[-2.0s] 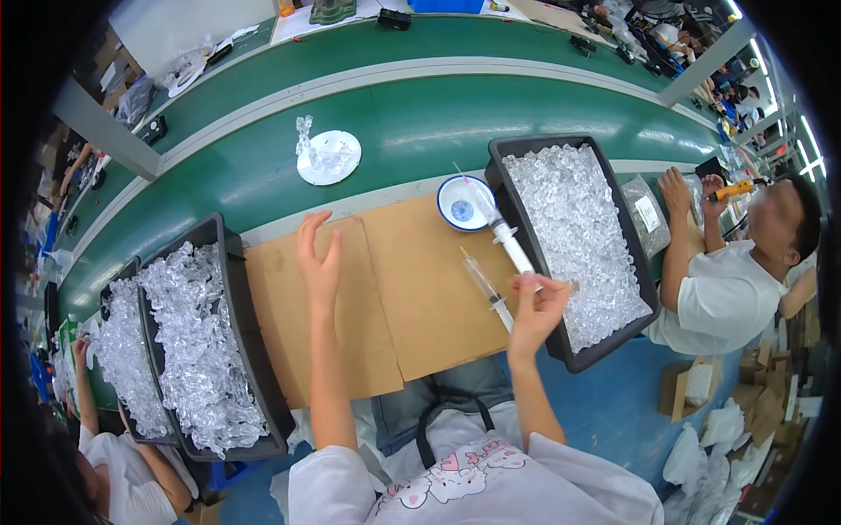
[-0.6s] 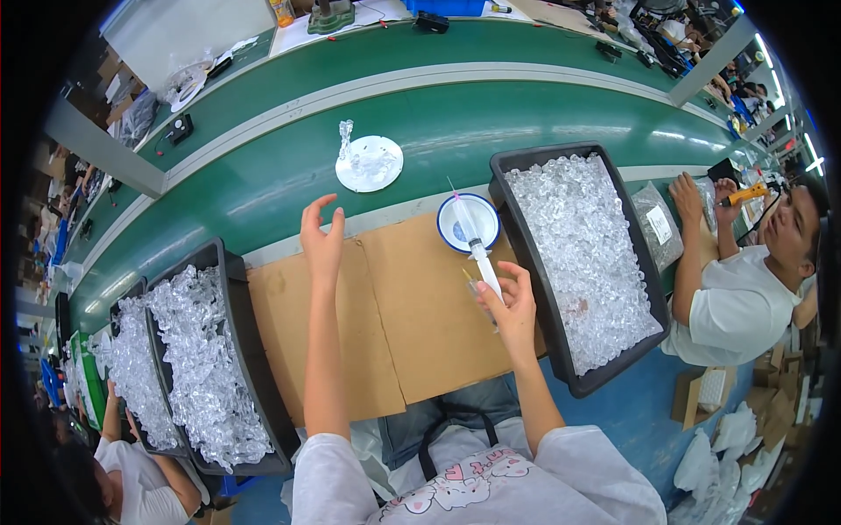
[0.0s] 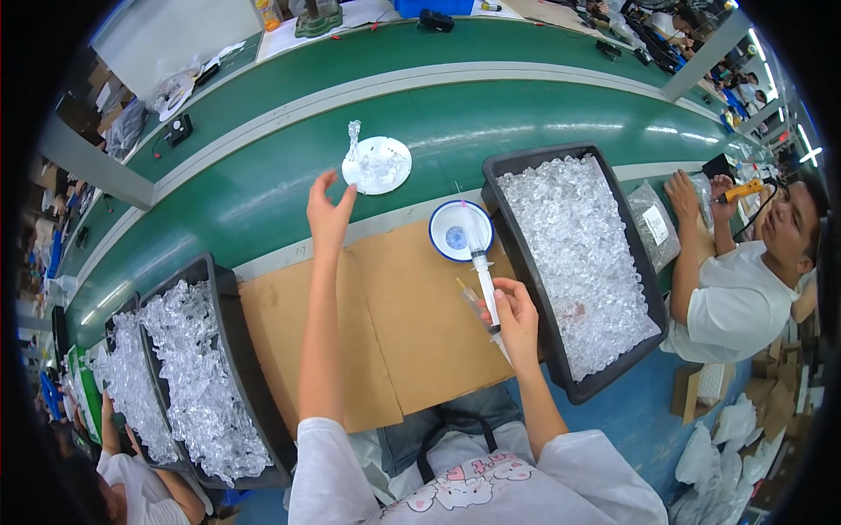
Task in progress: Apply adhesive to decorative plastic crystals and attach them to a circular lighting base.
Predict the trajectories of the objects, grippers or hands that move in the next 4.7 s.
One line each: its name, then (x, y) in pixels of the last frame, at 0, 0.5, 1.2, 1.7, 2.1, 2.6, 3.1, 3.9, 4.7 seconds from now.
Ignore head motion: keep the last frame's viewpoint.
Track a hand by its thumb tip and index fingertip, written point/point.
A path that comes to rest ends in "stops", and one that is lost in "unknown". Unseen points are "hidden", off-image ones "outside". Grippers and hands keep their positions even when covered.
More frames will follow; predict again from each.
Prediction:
syringe with pink needle: (480, 262) (481, 261) (494, 277) (416, 337) (328, 417) (314, 427) (304, 394) (311, 370) (323, 364)
white round base with crystal cross: (377, 165) (386, 166) (331, 333) stops
clear plastic figurine: hidden hidden hidden hidden hidden (234, 333) (228, 294) (381, 312) (350, 272)
left hand: (354, 186)/(334, 172) (362, 148)/(353, 144) (305, 329)/(292, 314) (426, 345)/(417, 325) (338, 413)/(324, 393) (319, 422)/(306, 407) (296, 386)/(296, 365) (310, 362)/(306, 344) (319, 357)/(316, 339)
right hand: (494, 292)/(495, 283) (485, 291)/(488, 281) (504, 323)/(510, 306) (444, 381)/(447, 360) (340, 356)/(334, 349) (230, 329)/(226, 329) (243, 305)/(227, 283) (395, 323)/(383, 292) (365, 261)/(368, 246)

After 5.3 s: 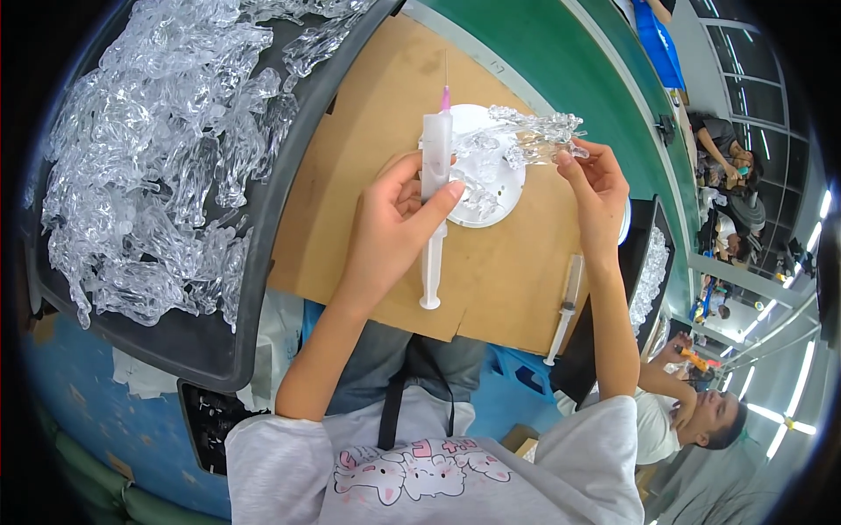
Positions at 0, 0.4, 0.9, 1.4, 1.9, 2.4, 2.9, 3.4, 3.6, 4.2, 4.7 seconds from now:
syringe with pink needle: (435, 197) (435, 199) (442, 195) (442, 194) (446, 194) (444, 194) (387, 205) (390, 227) (389, 235) (407, 245) (404, 248)
clear plastic figurine: (543, 140) (542, 141) (545, 140) (541, 148) (541, 147) (548, 146) (529, 155) stops
small clear plastic crystal: hidden hidden hidden hidden hidden hidden hidden (627, 303) (627, 305) (514, 206) (512, 184)
left hand: (461, 186)/(454, 161) (463, 187)/(455, 160) (466, 187)/(457, 162) (466, 185)/(457, 163) (467, 186)/(458, 164) (466, 182)/(459, 160) (408, 180)/(401, 153) (407, 202)/(399, 168) (413, 216)/(404, 181) (431, 237)/(422, 199) (428, 241)/(419, 203)
right hand: (564, 155)/(569, 143) (560, 156)/(567, 145) (554, 148)/(564, 135) (547, 156)/(563, 142) (544, 161)/(560, 149) (539, 168)/(557, 149) (607, 298)/(616, 290) (619, 300)/(626, 298) (622, 303)/(631, 285) (508, 213)/(508, 199) (503, 195)/(513, 175)

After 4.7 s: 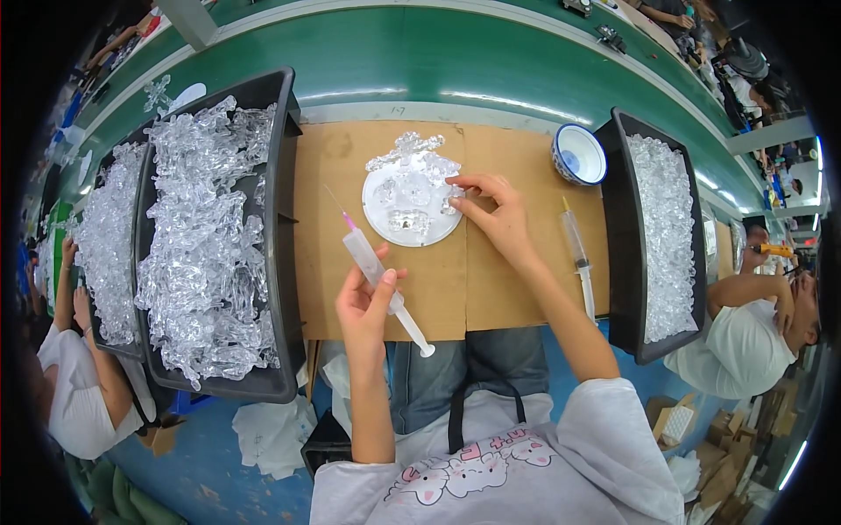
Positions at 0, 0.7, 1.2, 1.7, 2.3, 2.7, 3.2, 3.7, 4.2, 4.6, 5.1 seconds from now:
syringe with pink needle: (382, 283) (391, 287) (391, 280) (394, 277) (463, 264) (505, 267) (516, 287) (513, 278) (520, 274) (520, 272) (527, 271)
left hand: (393, 272)/(383, 248) (399, 272)/(391, 251) (384, 264)/(390, 244) (389, 264)/(393, 244) (471, 256)/(468, 235) (520, 263)/(503, 236) (383, 198)/(342, 163) (397, 162)/(389, 152) stops
right hand: (456, 204)/(454, 185) (458, 205)/(451, 193) (457, 207)/(456, 193) (446, 203)/(452, 192) (492, 333)/(501, 287) (520, 313)/(530, 279) (541, 319)/(539, 293) (540, 305)/(538, 280) (544, 301)/(542, 278) (549, 300)/(544, 275) (557, 299)/(550, 273)

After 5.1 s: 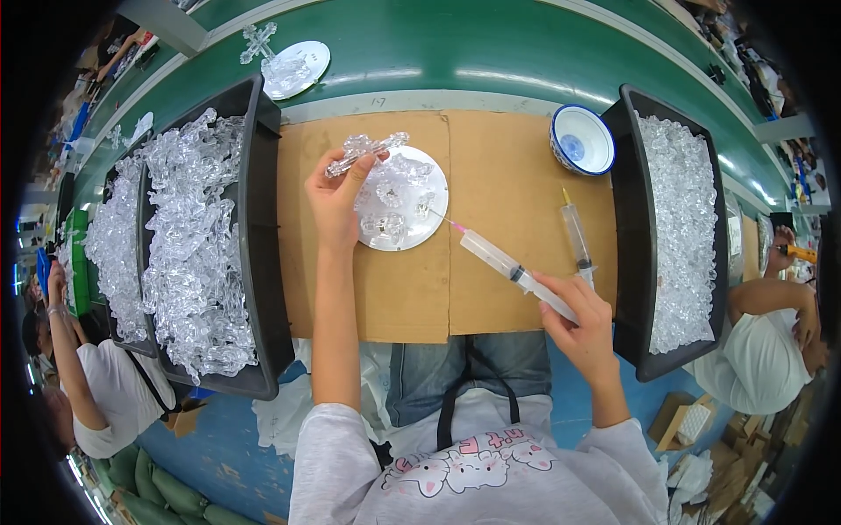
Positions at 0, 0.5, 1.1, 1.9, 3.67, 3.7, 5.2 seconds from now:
syringe with pink needle: (516, 273) (525, 279) (528, 261) (527, 265) (575, 279) (577, 279) (566, 295)
white round base with crystal cross: (397, 200) (398, 202) (402, 209) (397, 224) (386, 192) (386, 192) (411, 119)
white round base with crystal cross: (296, 70) (296, 70) (296, 70) (296, 70) (421, 59) (422, 57) (373, 288)
clear plastic figurine: (408, 168) (409, 169) (417, 176) (420, 186) (393, 172) (393, 172) (429, 81)
small clear plastic crystal: (425, 204) (427, 205) (431, 216) (425, 230) hidden hidden hidden
right hand: (550, 304)/(542, 276) (558, 312)/(553, 282) (563, 293)/(556, 263) (568, 299)/(559, 265) (580, 323)/(579, 287) (583, 325)/(581, 288) (580, 339)/(573, 304)

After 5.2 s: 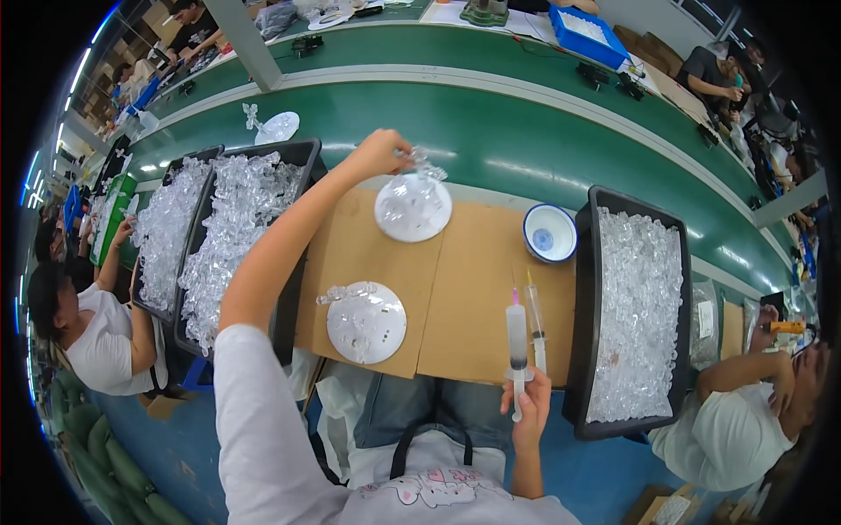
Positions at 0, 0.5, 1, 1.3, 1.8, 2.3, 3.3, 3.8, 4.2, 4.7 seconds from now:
syringe with pink needle: (518, 357) (503, 321) (503, 314) (511, 320) (512, 321) (509, 316) (492, 309) stops
white round base with crystal cross: (413, 206) (534, 181) stops
white round base with crystal cross: (365, 322) (365, 322) (383, 295) stops
white round base with crystal cross: (277, 129) (277, 129) (277, 129) (298, 128) (363, 128) (408, 225) stops
clear plastic figurine: (428, 181) (555, 170) stops
clear plastic figurine: hidden hidden hidden hidden hidden hidden (268, 153) (375, 323) (418, 239) (413, 210)
left hand: (412, 165)/(410, 162) (414, 153)/(415, 137) (371, 276)/(377, 249) (291, 116)/(270, 116) (345, 110)/(348, 100) (306, 162)/(312, 143) (259, 157)/(254, 145) (402, 311)/(406, 286) (415, 175)/(406, 137) (431, 182)/(428, 174)
right hand: (524, 394)/(525, 366) (510, 353)/(516, 332) (512, 347)/(516, 327) (518, 357)/(523, 338) (516, 356)/(523, 336) (515, 350)/(521, 331) (497, 340)/(516, 317) (451, 324)/(458, 271) (480, 228)/(488, 211) (480, 200)/(488, 195)

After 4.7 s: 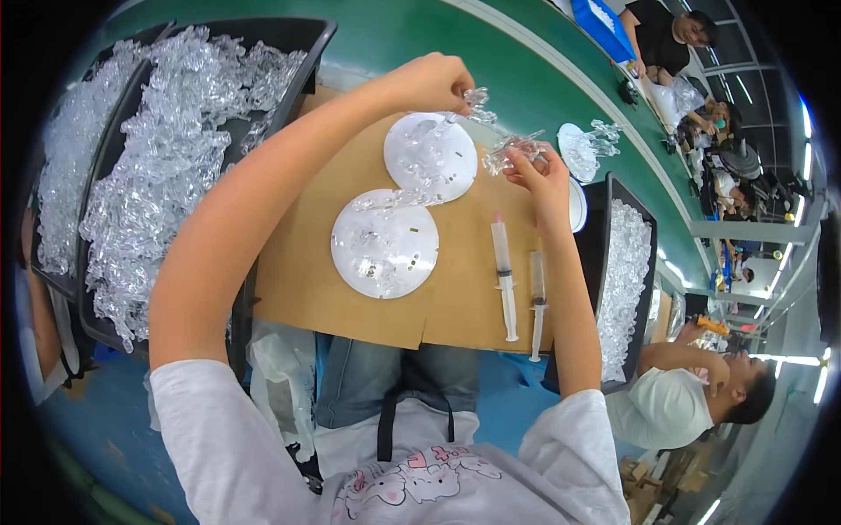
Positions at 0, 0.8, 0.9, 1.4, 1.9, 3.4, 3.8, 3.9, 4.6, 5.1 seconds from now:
clear plastic figurine: (515, 155) (481, 136) (479, 136) (477, 133) (471, 133) (461, 140) stops
clear plastic figurine: hidden hidden hidden hidden hidden (207, 117) (293, 168) (356, 235) (496, 281) (461, 205)
left hand: (466, 114)/(459, 104) (478, 116)/(472, 103) (477, 117)/(471, 104) (480, 115)/(476, 105) (465, 122)/(471, 106) (188, 135)/(200, 122) (256, 234)/(235, 185) (327, 294)/(301, 246) (426, 308)/(422, 279) (406, 199)/(399, 183)
right hand: (514, 152)/(516, 147) (485, 137)/(492, 136) (483, 138)/(492, 136) (477, 143)/(488, 138) (470, 147)/(480, 139) (604, 284)/(605, 267) (510, 308)/(494, 263) (473, 315)/(451, 264) (474, 297)/(477, 261) (449, 209)/(452, 213)

